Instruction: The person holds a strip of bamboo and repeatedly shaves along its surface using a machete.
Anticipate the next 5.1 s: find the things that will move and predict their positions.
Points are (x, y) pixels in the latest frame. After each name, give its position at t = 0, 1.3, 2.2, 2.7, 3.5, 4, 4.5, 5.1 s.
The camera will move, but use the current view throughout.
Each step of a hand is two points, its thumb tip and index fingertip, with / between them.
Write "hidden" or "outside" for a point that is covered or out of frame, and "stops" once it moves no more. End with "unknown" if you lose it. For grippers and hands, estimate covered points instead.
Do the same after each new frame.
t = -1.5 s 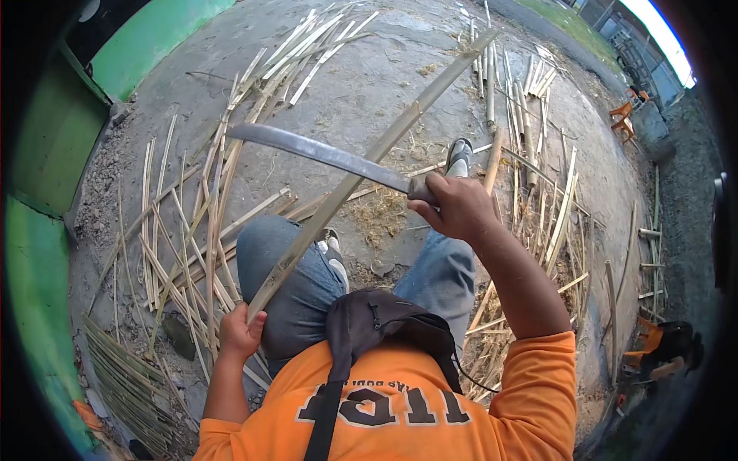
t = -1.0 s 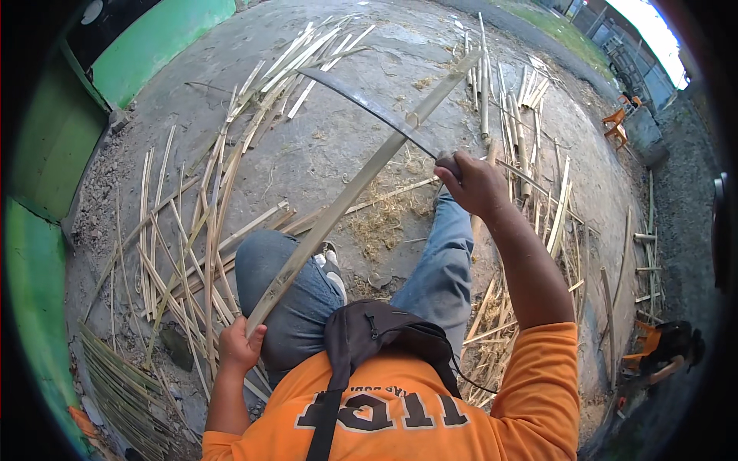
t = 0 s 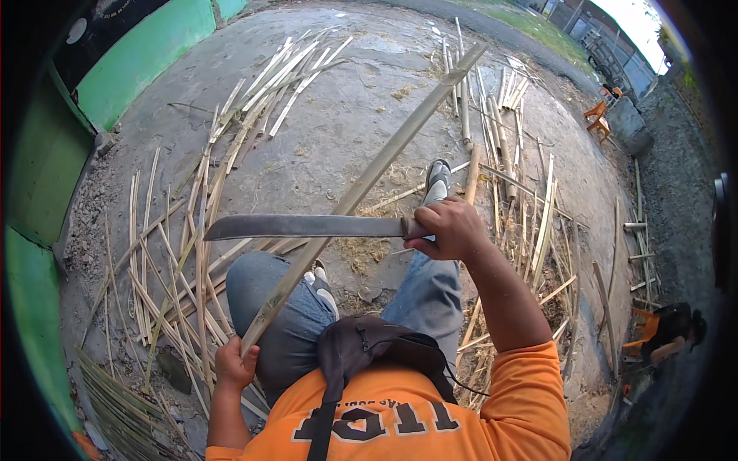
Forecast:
machete: (329, 226) (343, 210) (357, 191) (292, 269) (283, 289) (295, 247) stops
long bamboo strip: (357, 192) (362, 193) (355, 186) (351, 183) (339, 195) (336, 208) stops
right hand: (409, 239)/(428, 220) (421, 229)/(438, 207) (439, 211)/(456, 196) (371, 290)/(388, 270) (360, 305)/(379, 283) (375, 282)/(393, 266) (372, 288)/(387, 270) (373, 292)/(384, 269)

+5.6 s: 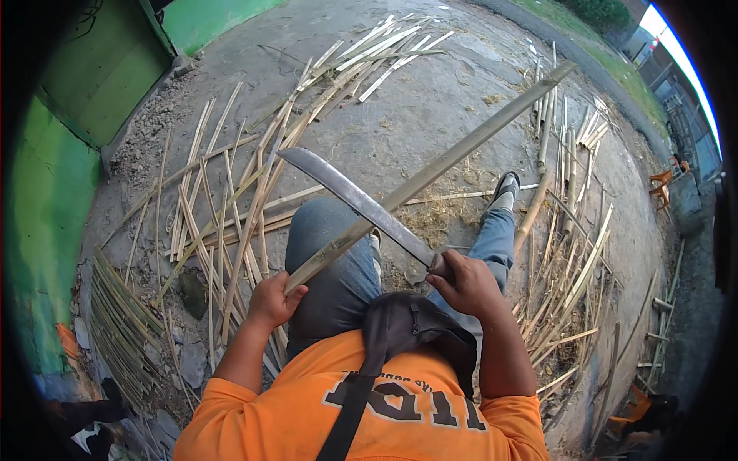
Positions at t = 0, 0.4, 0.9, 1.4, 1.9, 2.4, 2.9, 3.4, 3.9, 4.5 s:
machete: (371, 210) (358, 224) (399, 175) (404, 166) (362, 204) (344, 217) (350, 208) (372, 193) (389, 182) (383, 191)
long bamboo strip: (423, 179) (420, 177) (412, 188) (412, 187) (410, 184) (418, 180) (411, 181) (414, 185) (414, 190) (414, 194)
right hand: (430, 278)/(449, 263) (420, 275)/(444, 262) (441, 236)/(462, 234) (445, 227)/(464, 226) (422, 245)/(446, 234) (410, 261)/(433, 246) (410, 254)/(432, 242) (429, 247)/(450, 241) (434, 242)/(453, 239) (445, 238)/(450, 239)

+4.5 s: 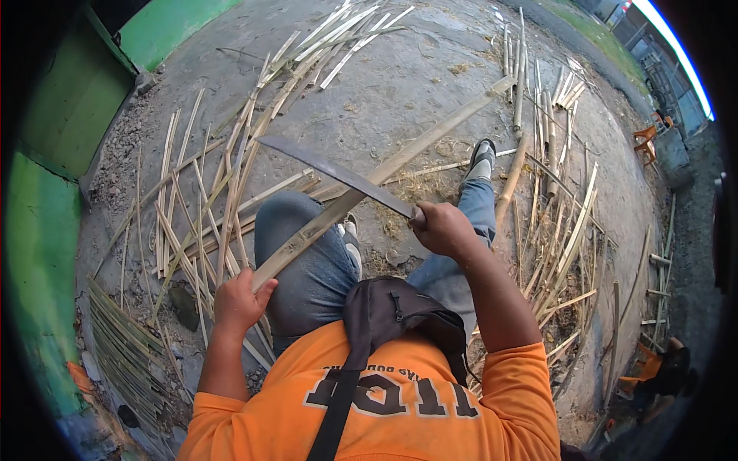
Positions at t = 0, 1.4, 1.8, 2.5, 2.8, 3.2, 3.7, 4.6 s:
machete: (346, 176) (332, 194) (342, 179) (395, 136) (325, 202) (386, 142) (403, 138) (346, 171)
right hand: (416, 217)/(423, 217) (417, 212)/(422, 211) (411, 225)/(417, 224) (446, 195)/(449, 197) (409, 229)/(413, 228) (439, 198)/(442, 197) (456, 192)/(458, 186) (429, 205)/(435, 202)

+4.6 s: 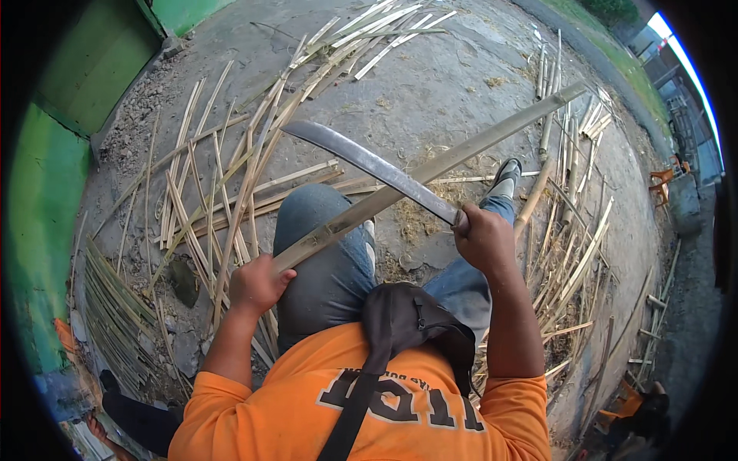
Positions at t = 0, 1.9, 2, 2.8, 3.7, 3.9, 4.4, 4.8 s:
machete: (383, 171) (406, 171) (413, 167) (381, 133) (358, 153) (343, 160) (359, 157) (341, 174)
long bamboo strip: (422, 175) (441, 143) (444, 141) (431, 135) (410, 138) (414, 138) (419, 164) (423, 157)
right hand: (462, 220)/(468, 218) (459, 254)/(474, 256) (462, 256)/(478, 259) (456, 202)/(468, 199) (439, 195)/(442, 195) (435, 198)/(438, 197) (444, 196)/(447, 198) (436, 209)/(441, 207)

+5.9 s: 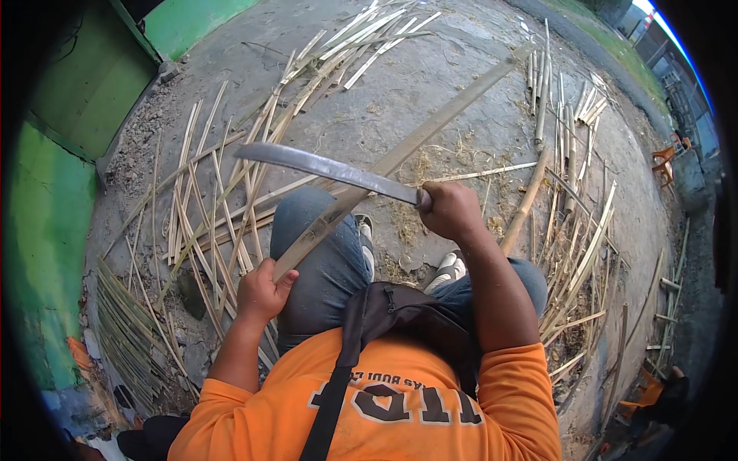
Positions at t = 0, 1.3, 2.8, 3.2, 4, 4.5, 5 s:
machete: (340, 172) (378, 124) (346, 153) (377, 126) (380, 133) (372, 147) (383, 132)
long bamboo strip: (390, 161) (396, 158) (395, 161) (392, 160) (403, 151) (408, 145) (401, 154)
right hand: (429, 195)/(433, 195) (437, 191)/(445, 192) (427, 194)/(430, 196) (439, 184)/(442, 186) (436, 196)/(455, 186) (440, 190)/(458, 184) (448, 180)/(454, 180)

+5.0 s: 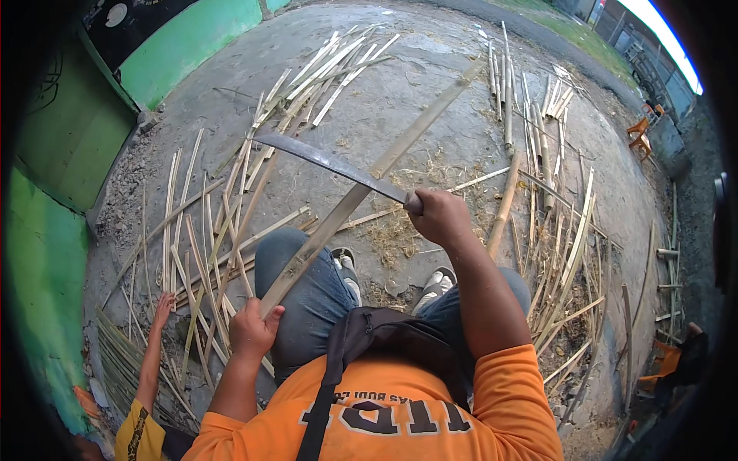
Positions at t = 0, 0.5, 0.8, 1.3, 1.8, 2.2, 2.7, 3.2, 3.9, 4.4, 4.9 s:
machete: (344, 168) (374, 147) (317, 232) (306, 240) (289, 255) (297, 243) (280, 247) (286, 227) (305, 198) (332, 159) (329, 170)
long bamboo strip: (364, 186) (367, 187) (369, 181) (369, 181) (366, 181) (356, 182) (354, 175) (353, 179) (352, 174) (353, 181) (355, 173)
right hand: (411, 204)/(418, 202) (426, 195)/(432, 198) (406, 229)/(410, 225) (396, 229)/(402, 225) (377, 239)/(384, 236) (384, 229)/(391, 227) (369, 235)/(376, 230) (378, 229)/(386, 228) (388, 223)/(393, 223) (401, 207)/(408, 207) (401, 214)/(414, 205)

